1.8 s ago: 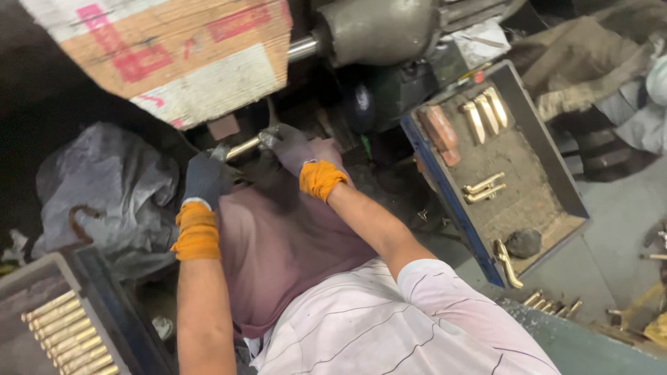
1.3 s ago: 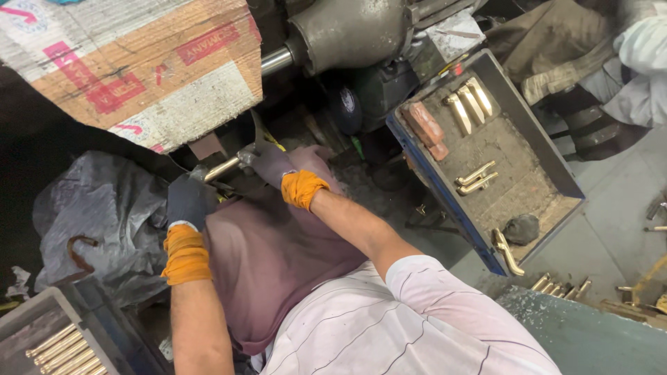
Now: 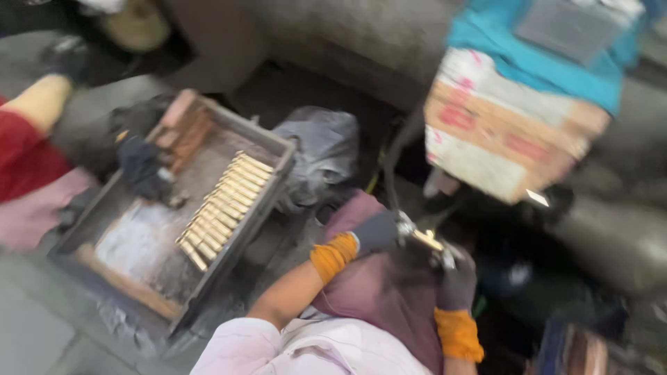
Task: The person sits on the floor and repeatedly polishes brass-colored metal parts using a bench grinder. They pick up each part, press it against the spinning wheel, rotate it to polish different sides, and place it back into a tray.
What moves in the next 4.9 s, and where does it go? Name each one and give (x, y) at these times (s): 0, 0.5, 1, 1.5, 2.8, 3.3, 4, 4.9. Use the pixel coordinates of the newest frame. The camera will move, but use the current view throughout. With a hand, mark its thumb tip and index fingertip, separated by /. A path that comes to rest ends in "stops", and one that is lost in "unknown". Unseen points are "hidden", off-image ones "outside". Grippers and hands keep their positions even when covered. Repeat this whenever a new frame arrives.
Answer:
brass lever handle: (425, 240) (422, 234) (432, 231) (435, 240) (434, 251) (437, 221) (435, 197) (441, 198)
left hand: (406, 224)/(408, 226) (406, 227)/(408, 228) (414, 220)/(420, 218) (412, 231)/(420, 225) (411, 244)/(419, 219) (422, 227)/(429, 213) (431, 200)/(433, 187) (429, 186)/(427, 183)
right hand: (446, 250)/(442, 243) (442, 245)/(436, 235) (455, 245)/(453, 235) (465, 255)/(470, 246) (464, 271)/(482, 256) (458, 231)/(460, 218) (448, 204)/(448, 196) (454, 208)/(449, 200)

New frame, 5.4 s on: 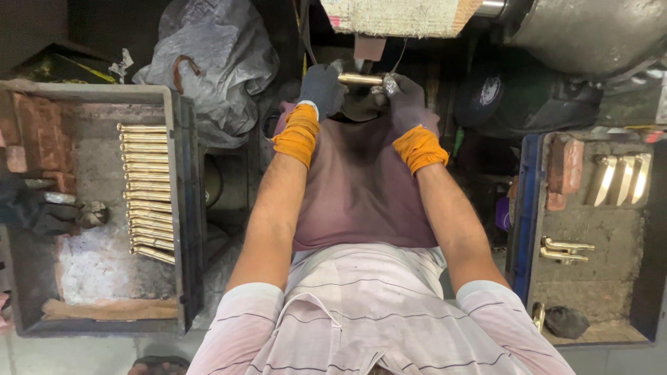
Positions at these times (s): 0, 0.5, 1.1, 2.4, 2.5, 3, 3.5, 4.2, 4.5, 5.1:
brass lever handle: (361, 79) (354, 83) (364, 151) (250, 175) (156, 197) (125, 291) (149, 266) stops
left hand: (339, 60)/(343, 71) (325, 68)/(332, 76) (339, 158)/(345, 134) (239, 163)/(229, 144) (155, 186)/(135, 176) (101, 276)/(99, 281) (126, 263)/(126, 267) (119, 260)/(119, 266) (99, 262)/(88, 261) (309, 141)/(307, 132)
right hand: (386, 78)/(378, 78) (385, 88)/(378, 79) (400, 157)/(399, 140) (374, 159)/(375, 146) (376, 159)/(376, 149) (369, 180)/(363, 167) (367, 181)/(364, 165) (364, 182)/(362, 166) (351, 180)/(349, 166) (565, 208)/(575, 200)

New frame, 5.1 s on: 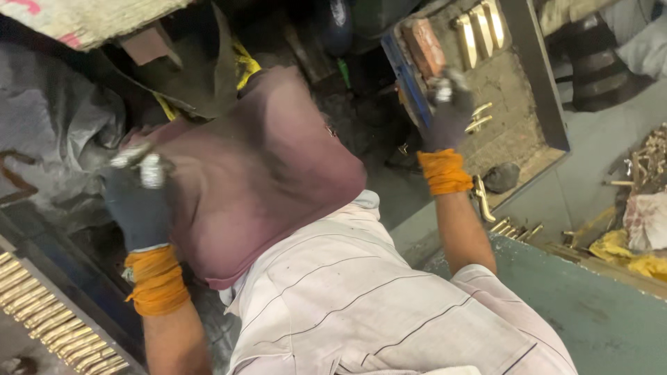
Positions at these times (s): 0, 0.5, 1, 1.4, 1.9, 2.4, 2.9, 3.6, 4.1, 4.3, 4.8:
brass lever handle: (478, 110) (478, 110) (474, 90) (465, 96) (492, 84) (318, 81) (249, 110) (215, 76) (204, 66) (204, 66) (205, 90)
reddish polishing compound bar: (428, 46) (428, 46) (428, 46) (428, 46) (428, 46) (428, 46) (428, 46) (395, 48) (217, 107) (208, 105) (202, 101)
left hand: (156, 158)/(148, 149) (191, 177)/(176, 153) (162, 160)/(149, 137) (171, 160)/(154, 135) (153, 141)/(145, 121) (242, 110)/(236, 91) (213, 113)/(215, 105) (178, 77)/(176, 72) (178, 64)/(181, 70) stops
right hand: (441, 84)/(445, 71) (446, 120)/(450, 110) (500, 89)/(507, 80) (479, 94)/(478, 101) (479, 95)/(476, 99) (332, 103)/(322, 85) (289, 117)/(280, 96) (391, 46)/(392, 27) (215, 98)/(220, 80) (206, 91)/(211, 80) (208, 92)/(218, 71)

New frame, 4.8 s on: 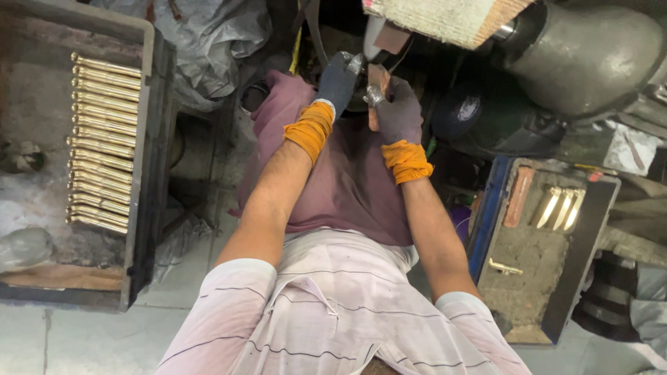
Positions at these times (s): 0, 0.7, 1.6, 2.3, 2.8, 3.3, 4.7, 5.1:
brass lever handle: (362, 89) (349, 114) (355, 123) (355, 119) (352, 125) (365, 128) (390, 77) (386, 73)
reddish polishing compound bar: (376, 97) (370, 104) (395, 94) (537, 156) (540, 172) (548, 183) stops
left hand: (358, 60)/(353, 60) (340, 118)/(339, 116) (353, 122)/(344, 119) (350, 115)/(345, 109) (346, 117)/(346, 109) (359, 117)/(364, 107) (364, 63)/(366, 62) (363, 60)/(360, 64)
right hand: (376, 94)/(389, 85) (379, 92)/(371, 86) (401, 84)/(408, 110) (534, 151)/(550, 141) (523, 170)/(562, 166) (428, 146)/(437, 127) (414, 90)/(409, 82) (416, 76)/(408, 86)

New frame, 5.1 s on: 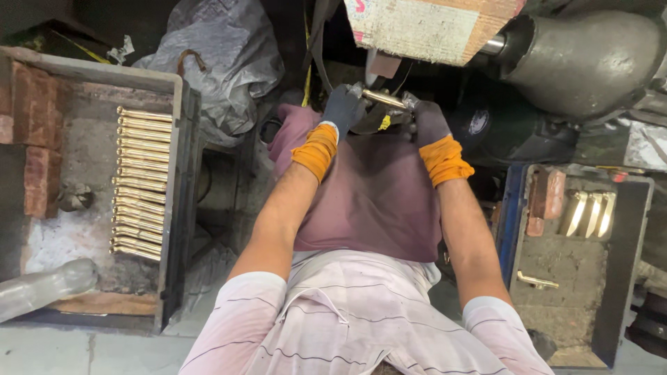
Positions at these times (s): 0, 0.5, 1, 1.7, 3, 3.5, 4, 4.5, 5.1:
right hand: (410, 100)/(403, 109) (401, 103)/(396, 93) (399, 104)/(397, 89) (397, 93)/(393, 100) (401, 96)/(396, 98) (395, 99)/(394, 94) (388, 104)/(387, 98) (396, 97)/(395, 91) (402, 101)/(401, 93)

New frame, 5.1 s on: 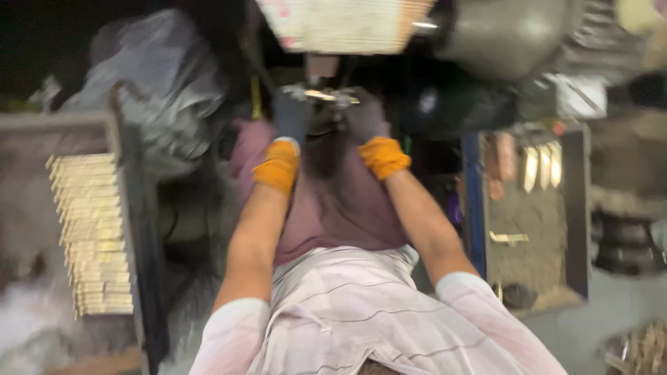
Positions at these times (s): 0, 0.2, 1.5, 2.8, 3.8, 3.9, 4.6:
brass lever handle: (324, 96) (326, 94) (335, 148) (325, 95) (325, 87) (322, 89) (320, 92)
left hand: (308, 100)/(304, 100) (307, 99)/(302, 96) (323, 115)/(327, 108) (301, 84)/(296, 86) stops
right hand: (344, 103)/(341, 95) (342, 96)/(339, 91) (332, 187)/(329, 159) (341, 101)/(337, 86) (340, 94)/(335, 80) (341, 94)/(336, 83) (340, 87)/(336, 96)

